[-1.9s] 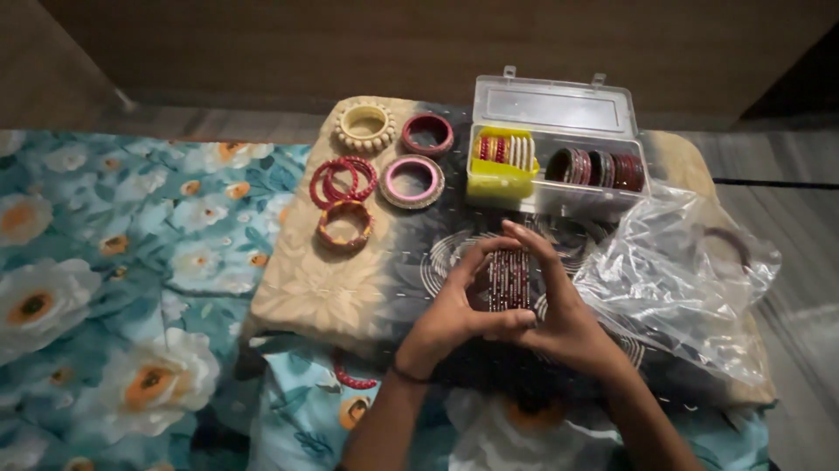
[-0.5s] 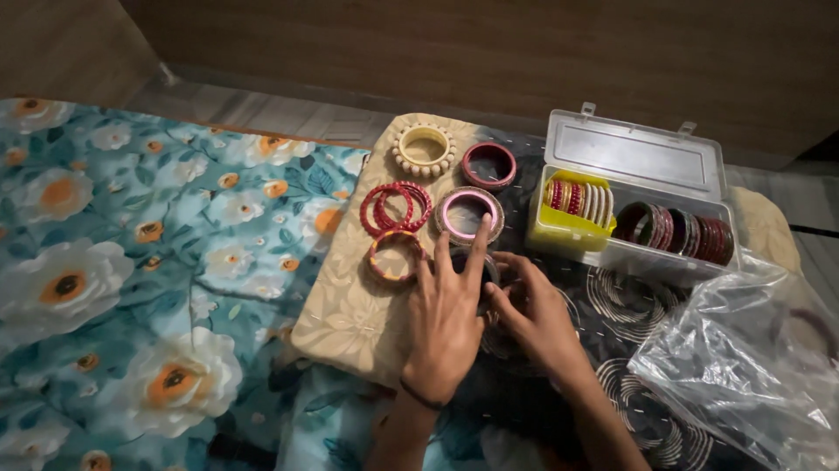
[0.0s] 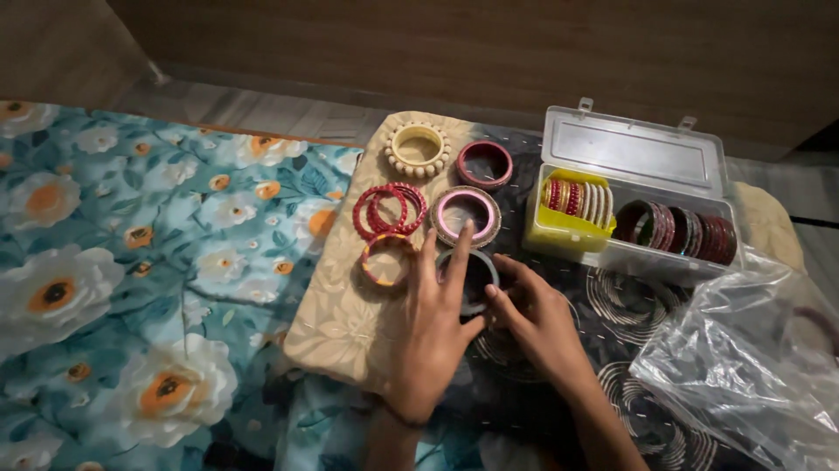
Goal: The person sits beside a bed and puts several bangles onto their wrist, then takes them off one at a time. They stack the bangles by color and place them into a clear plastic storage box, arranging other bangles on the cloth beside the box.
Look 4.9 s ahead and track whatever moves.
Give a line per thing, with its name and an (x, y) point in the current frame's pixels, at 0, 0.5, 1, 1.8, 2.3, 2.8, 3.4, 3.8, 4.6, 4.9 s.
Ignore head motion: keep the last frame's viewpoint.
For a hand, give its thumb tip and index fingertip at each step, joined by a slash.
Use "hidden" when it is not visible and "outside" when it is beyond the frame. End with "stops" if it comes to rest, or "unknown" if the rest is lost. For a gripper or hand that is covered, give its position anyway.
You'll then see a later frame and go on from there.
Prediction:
pink, silver and green bangle stack: (646, 225) (646, 225) (646, 225) (646, 225) (646, 225) (646, 225) (646, 225) (655, 221) (654, 208) (665, 204)
left hand: (490, 320)/(468, 221) (479, 318)/(472, 226) (480, 316)/(470, 232) (507, 305)/(498, 259) (612, 333)/(620, 306) (658, 330)/(676, 304) (681, 281)/(691, 252) (694, 234)/(688, 191) (708, 225)/(689, 177) (717, 241)/(691, 170)
right hand: (489, 289)/(494, 257) (492, 294)/(500, 260) (499, 293)/(502, 257) (510, 293)/(509, 260) (614, 316)/(607, 295) (668, 306)/(664, 284) (701, 287)/(726, 243) (703, 286)/(733, 243) (704, 285)/(736, 243) (713, 288)/(749, 241)

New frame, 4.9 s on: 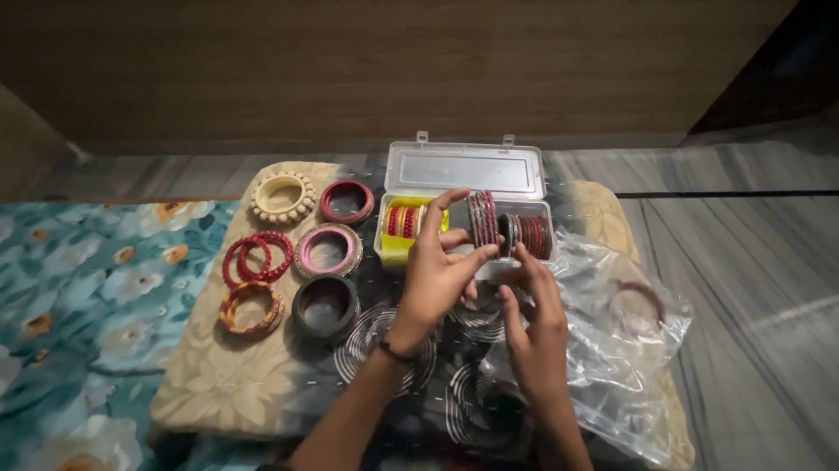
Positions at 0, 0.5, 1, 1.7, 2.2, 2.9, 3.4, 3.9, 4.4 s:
pink, silver and green bangle stack: (481, 220) (478, 310) (469, 345) (465, 337) (463, 338) (450, 335) (461, 358) (464, 355) (461, 349)
left hand: (492, 251)/(464, 193) (476, 371)/(427, 262) (456, 414)/(437, 322) (456, 404)/(402, 311) (458, 408)/(389, 319) (444, 404)/(412, 309) (443, 420)/(435, 331) (445, 412)/(437, 324) (453, 400)/(451, 377)
right hand: (504, 292)/(520, 246) (464, 381)/(493, 285) (446, 415)/(473, 328) (479, 384)/(462, 333) (492, 385)/(467, 326) (448, 399)/(447, 366) (437, 425)/(455, 331) (437, 415)/(456, 334) (436, 418)/(447, 342)

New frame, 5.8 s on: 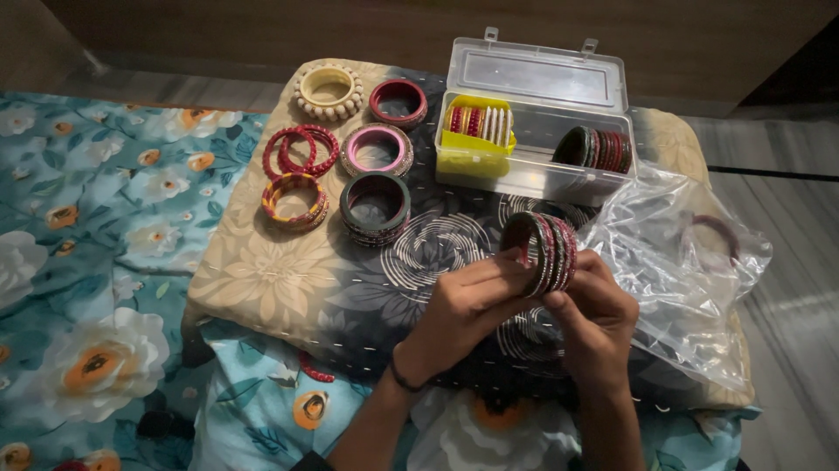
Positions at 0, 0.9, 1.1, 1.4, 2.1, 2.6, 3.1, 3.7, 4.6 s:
pink, silver and green bangle stack: (540, 253) (540, 233) (533, 229) (532, 229) (530, 246) (525, 248) (536, 233) (533, 242) (522, 240)
left hand: (530, 306)/(537, 275) (484, 248)/(501, 223) (453, 226)/(482, 209) (443, 222)/(478, 205) (510, 286)/(507, 263) (502, 293)/(503, 264) (501, 259)/(497, 237) (531, 284)/(529, 262) (521, 269)/(518, 258)
right hand: (550, 295)/(542, 278) (595, 259)/(573, 249) (601, 259)/(578, 249) (609, 257)/(580, 246) (587, 259)/(574, 247) (557, 270)/(553, 246) (562, 267)/(562, 244) (536, 279)/(530, 252) (528, 282)/(524, 256)

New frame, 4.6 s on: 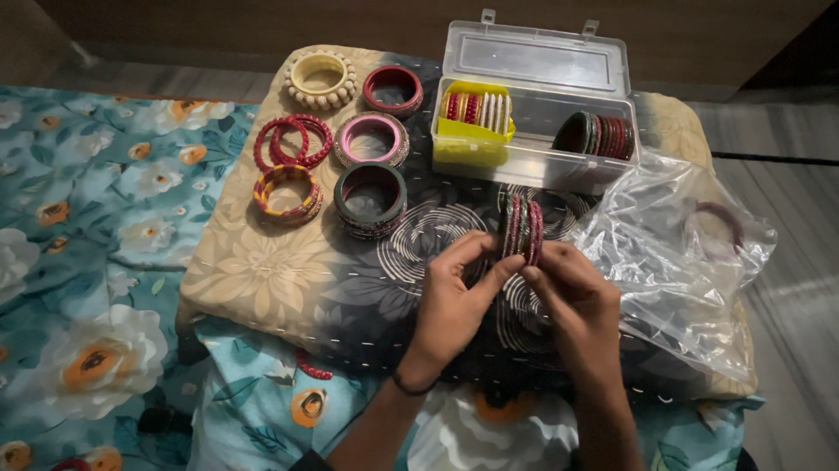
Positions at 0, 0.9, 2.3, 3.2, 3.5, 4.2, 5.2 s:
pink, silver and green bangle stack: (520, 232) (505, 234) (497, 232) (477, 234) stops
left hand: (519, 262)/(517, 250) (519, 266)/(513, 251) (518, 267)/(504, 257) (486, 263)/(496, 242) (528, 247)/(514, 234) (599, 123)/(608, 104) (621, 127)/(615, 77)
right hand: (527, 274)/(522, 248) (521, 276)/(515, 248) (528, 267)/(526, 229) (587, 262)/(583, 218) (621, 230)/(630, 185) (631, 217)/(620, 181) (652, 214)/(626, 180)

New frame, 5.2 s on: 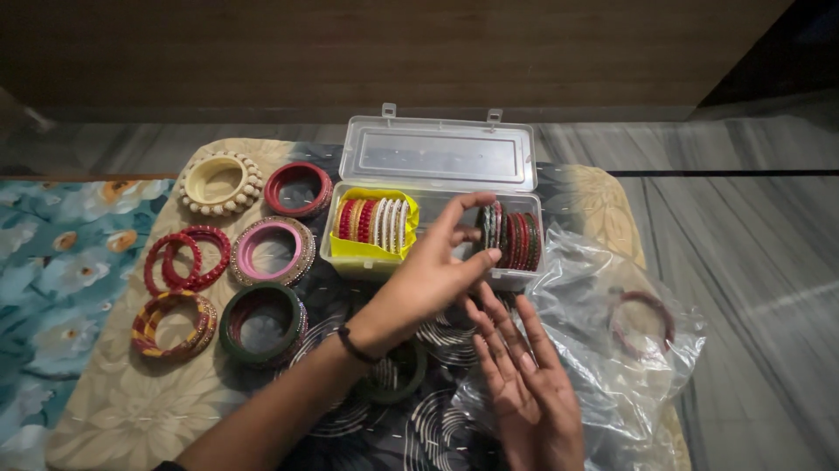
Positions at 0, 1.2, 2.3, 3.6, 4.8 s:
green bangle stack with pink and silver trim: (492, 230) (481, 325) (455, 376) (444, 370) (431, 405)
left hand: (497, 256)/(491, 198) (481, 411)/(458, 321) outside/(398, 384) (360, 389)/(405, 391) outside
right hand: (530, 363)/(518, 299) (507, 396)/(506, 311) outside/(437, 357) outside/(444, 357) outside/(407, 412)

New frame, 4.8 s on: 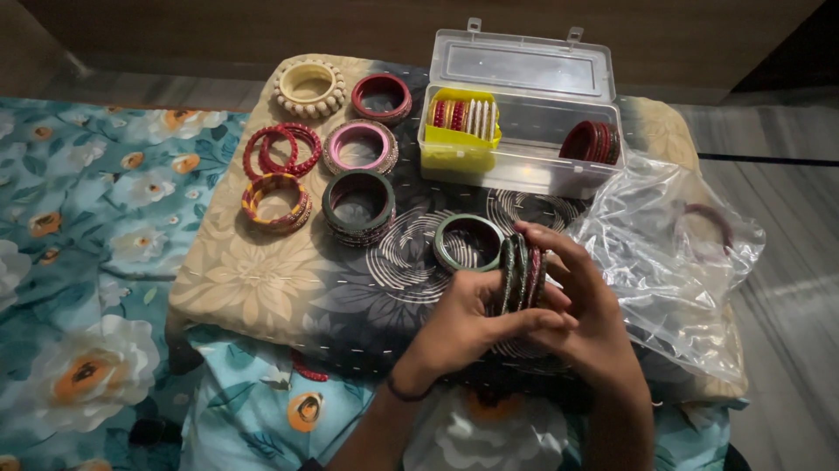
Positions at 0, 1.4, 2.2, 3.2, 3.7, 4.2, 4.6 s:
pink, silver and green bangle stack: (468, 245) (470, 243) (463, 229) (491, 277) (482, 268) (473, 260) (473, 257)
green bangle stack with pink and silver trim: (520, 275) (565, 260) (514, 273) hidden hidden hidden hidden
left hand: (547, 320)/(560, 303) (497, 275)/(484, 261) (443, 222)/(474, 215) (405, 217)/(536, 216) (398, 220)/(499, 196) (455, 272)/(488, 190) (511, 284)/(509, 194)
right hand: (517, 329)/(534, 235) (524, 289)/(573, 213) (485, 292)/(521, 216) (524, 297)/(496, 229) (577, 267)/(503, 217) (510, 281)/(493, 231) (514, 282)/(493, 223)

